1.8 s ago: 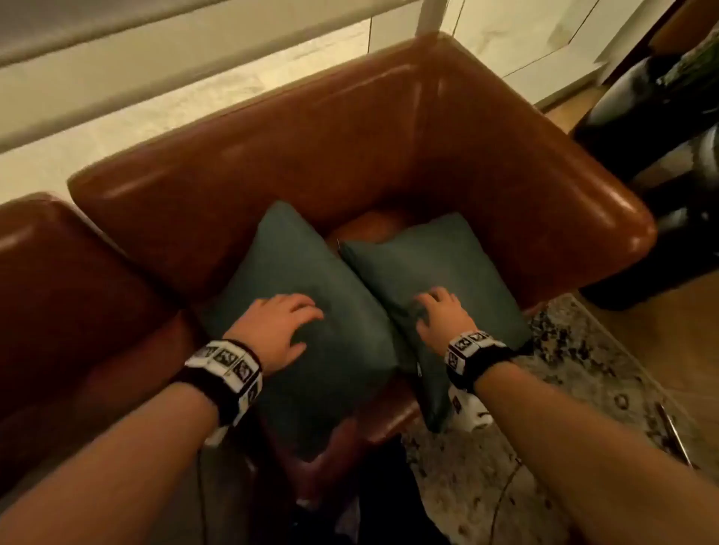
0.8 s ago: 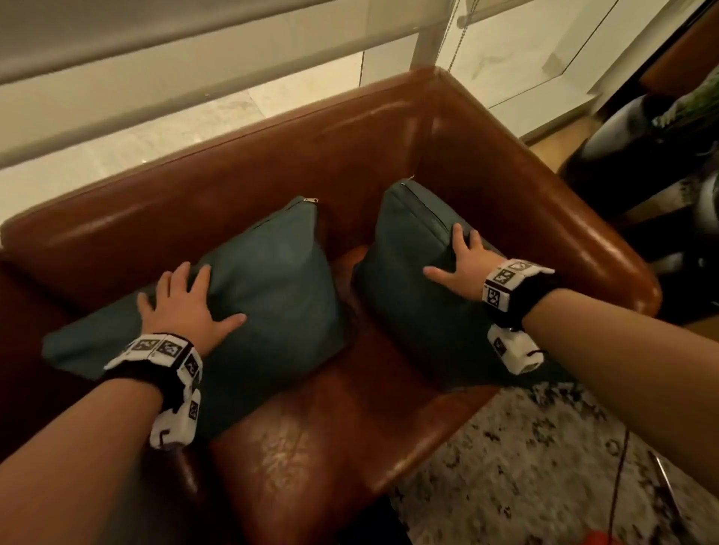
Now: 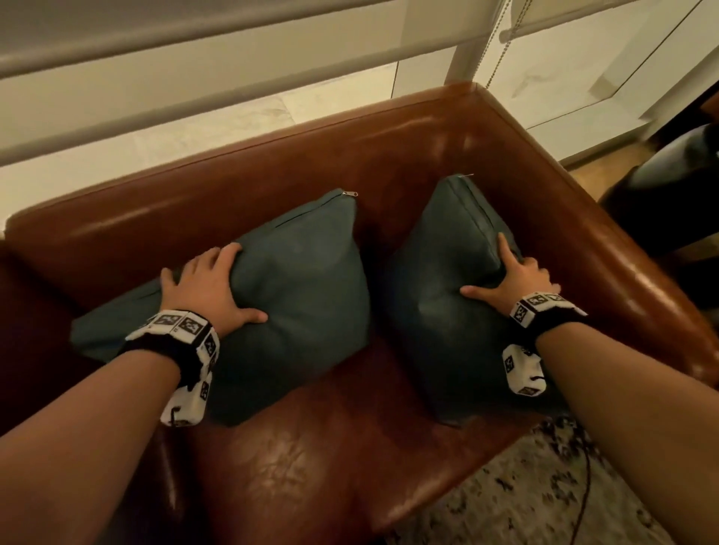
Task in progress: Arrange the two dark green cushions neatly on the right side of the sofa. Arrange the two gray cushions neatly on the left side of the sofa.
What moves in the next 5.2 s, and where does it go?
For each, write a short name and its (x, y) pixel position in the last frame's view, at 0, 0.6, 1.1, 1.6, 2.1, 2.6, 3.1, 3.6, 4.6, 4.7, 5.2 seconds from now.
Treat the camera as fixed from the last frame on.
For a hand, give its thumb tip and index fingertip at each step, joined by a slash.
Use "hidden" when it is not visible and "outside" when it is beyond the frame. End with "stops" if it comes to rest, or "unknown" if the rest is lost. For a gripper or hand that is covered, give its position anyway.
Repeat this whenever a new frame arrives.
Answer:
dark green cushion: (247, 315) (274, 279) (274, 279) (274, 279) (274, 279) hidden hidden hidden hidden hidden hidden
left hand: (268, 313)/(241, 246) outside outside outside outside outside outside outside outside outside outside
right hand: (460, 290)/(499, 233) outside/(149, 503) outside outside outside outside outside outside outside outside outside

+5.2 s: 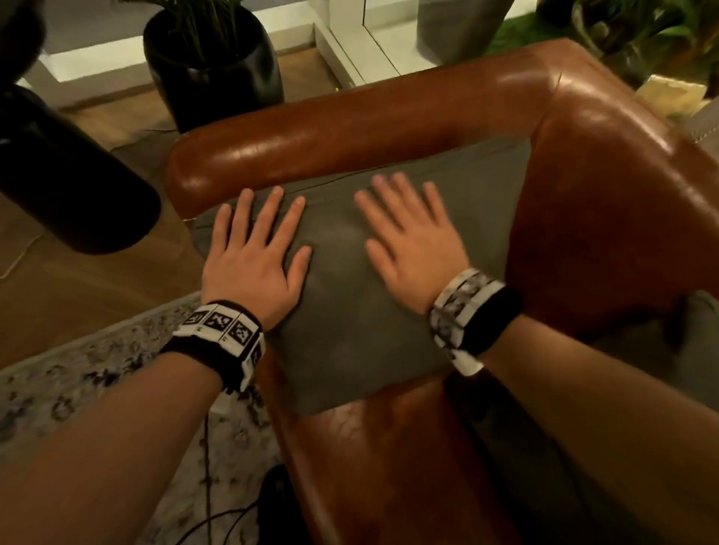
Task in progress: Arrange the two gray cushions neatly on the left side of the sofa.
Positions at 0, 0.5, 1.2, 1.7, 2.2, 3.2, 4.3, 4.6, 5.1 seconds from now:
gray cushion: (365, 270) (364, 273) (369, 274) (375, 275) (370, 272) (392, 281) (382, 286) (379, 287) (374, 289)
left hand: (308, 247)/(296, 200) (348, 273)/(337, 223) (321, 284)/(299, 234) (344, 308)/(320, 264) (311, 391)/(281, 374) (319, 237)/(286, 237) (346, 231)/(325, 201) (370, 235)/(348, 200) (367, 279)/(349, 229)
right hand: (372, 241)/(370, 191) (387, 257)/(381, 222) (377, 214)/(375, 169) (396, 241)/(395, 196) (376, 223)/(376, 180) (477, 273)/(500, 251) (438, 223)/(434, 182) (384, 224)/(369, 182) (381, 255)/(365, 213)

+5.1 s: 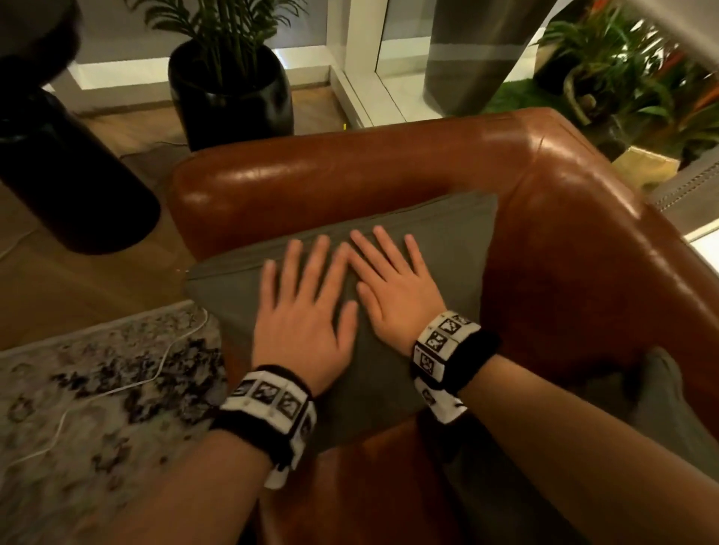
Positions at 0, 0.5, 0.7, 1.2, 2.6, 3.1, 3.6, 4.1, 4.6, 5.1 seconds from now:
gray cushion: (354, 315) (373, 319) (383, 315) (373, 315) (370, 322) (355, 319) (357, 314) (354, 320) (355, 321) (359, 314)
left hand: (347, 305)/(336, 256) (338, 310)/(332, 262) (339, 305)/(334, 258) (376, 421)/(408, 389) (305, 254)/(283, 245) (306, 243)/(288, 238) (260, 256)/(243, 256) (235, 260)/(213, 272) (191, 288)/(212, 282) (200, 297)/(196, 286)
right hand: (364, 283)/(353, 242) (364, 330)/(370, 284) (386, 401)/(396, 360) (409, 258)/(399, 221) (382, 228)/(380, 213) (370, 220)/(368, 211) (412, 213)/(413, 214) (441, 209)/(459, 219) (495, 214)/(488, 219) (513, 205)/(501, 208)

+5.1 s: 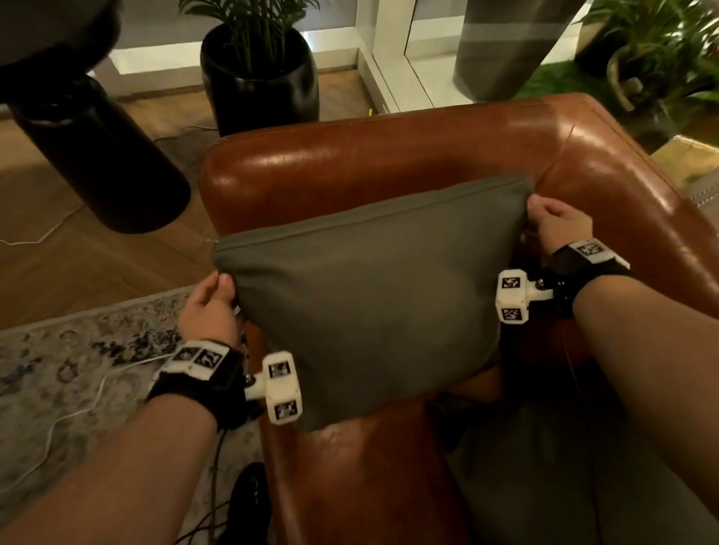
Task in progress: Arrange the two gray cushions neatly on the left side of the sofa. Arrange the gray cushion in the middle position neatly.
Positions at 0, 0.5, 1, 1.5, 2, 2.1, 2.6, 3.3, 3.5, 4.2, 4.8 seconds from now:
gray cushion: (371, 298) (383, 298) (385, 295) (383, 294) (385, 297) (380, 294) (593, 390) stops
gray cushion: (567, 466) (567, 466) (567, 466) (567, 466) (567, 466) (567, 466) (567, 466) outside outside outside outside
left hand: (226, 277)/(222, 266) (234, 291)/(240, 283) (251, 302)/(241, 298) (263, 323)/(258, 316) (286, 380)/(278, 373) (284, 376)/(275, 371) (366, 498)/(376, 519) (666, 428)/(649, 402) (700, 484)/outside (717, 538)/outside outside
right hand: (533, 197)/(521, 200) (523, 234)/(515, 232) (520, 244)/(514, 243) (510, 284)/(512, 284) (478, 351)/(492, 330) (477, 346)/(495, 332) (560, 477)/(555, 456) outside outside outside outside

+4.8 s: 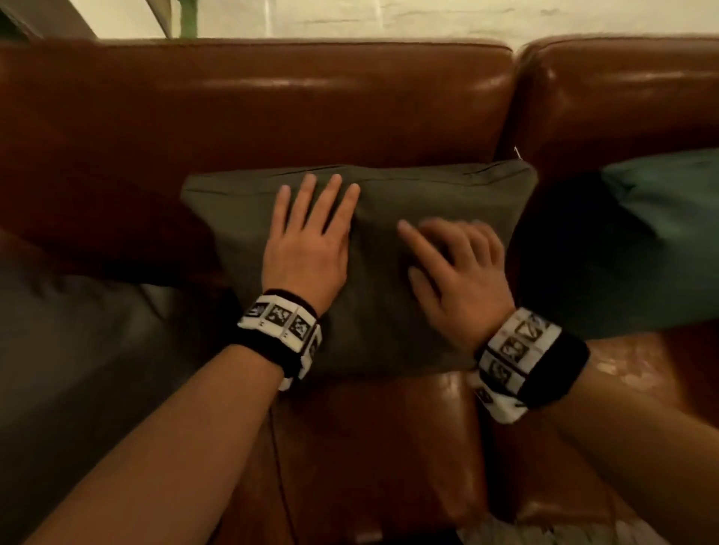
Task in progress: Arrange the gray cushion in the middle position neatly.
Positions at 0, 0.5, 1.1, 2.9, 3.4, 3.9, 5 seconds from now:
gray cushion: (365, 267) (345, 271) (353, 274) hidden (359, 279) stops
left hand: (346, 228)/(351, 189) (291, 340)/(259, 324) (293, 218)/(283, 172) unknown
right hand: (406, 272)/(398, 226) (340, 202)/(335, 158) (327, 217)/(322, 169) unknown

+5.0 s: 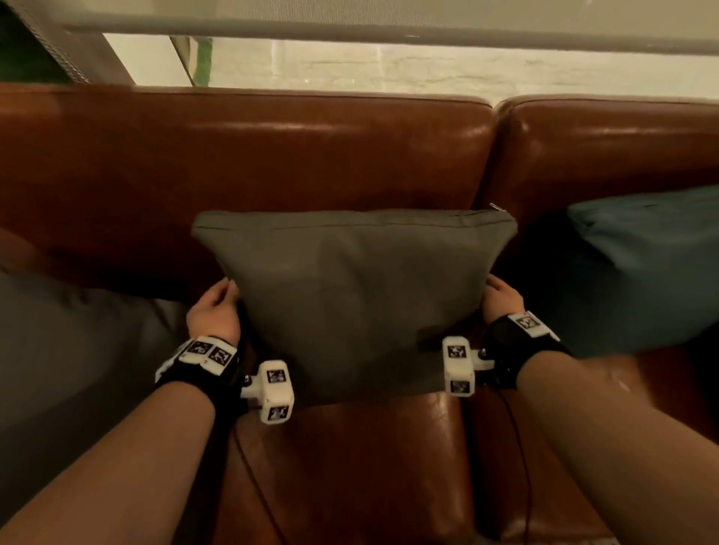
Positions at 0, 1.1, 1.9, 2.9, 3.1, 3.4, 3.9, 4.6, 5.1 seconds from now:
left hand: (233, 281)/(231, 276) (217, 288)/(217, 277) (252, 350)/(253, 341) (250, 373)/(245, 367) (253, 353)/(231, 328) (366, 250)/(359, 215) (227, 231)/(242, 249) (285, 255)/(279, 216) (243, 275)/(238, 274)
right hand: (477, 277)/(476, 270) (496, 273)/(490, 267) (470, 328)/(473, 320) (481, 354)/(478, 350) (541, 310)/(538, 302) (383, 262)/(380, 224) (496, 236)/(480, 252) (464, 267)/(478, 230) (495, 293)/(499, 292)

